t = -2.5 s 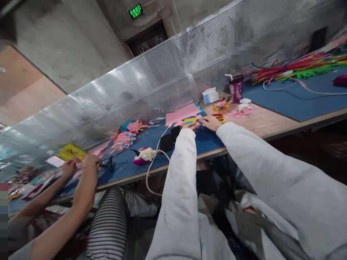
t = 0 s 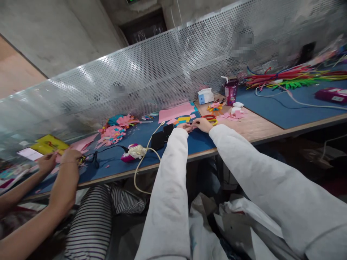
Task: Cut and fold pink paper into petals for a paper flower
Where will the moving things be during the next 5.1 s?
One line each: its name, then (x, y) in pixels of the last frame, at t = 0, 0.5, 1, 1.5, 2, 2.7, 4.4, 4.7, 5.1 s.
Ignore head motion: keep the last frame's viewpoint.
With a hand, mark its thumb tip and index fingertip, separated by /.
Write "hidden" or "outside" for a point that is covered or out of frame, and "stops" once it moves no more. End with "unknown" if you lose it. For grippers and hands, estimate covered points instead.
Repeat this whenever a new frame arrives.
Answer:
left hand: (194, 127)/(191, 128) (194, 127)/(191, 127) (191, 126)/(190, 127) (189, 123)/(189, 124) (189, 123)/(188, 124) (189, 124)/(187, 124) (185, 123)/(184, 124) unknown

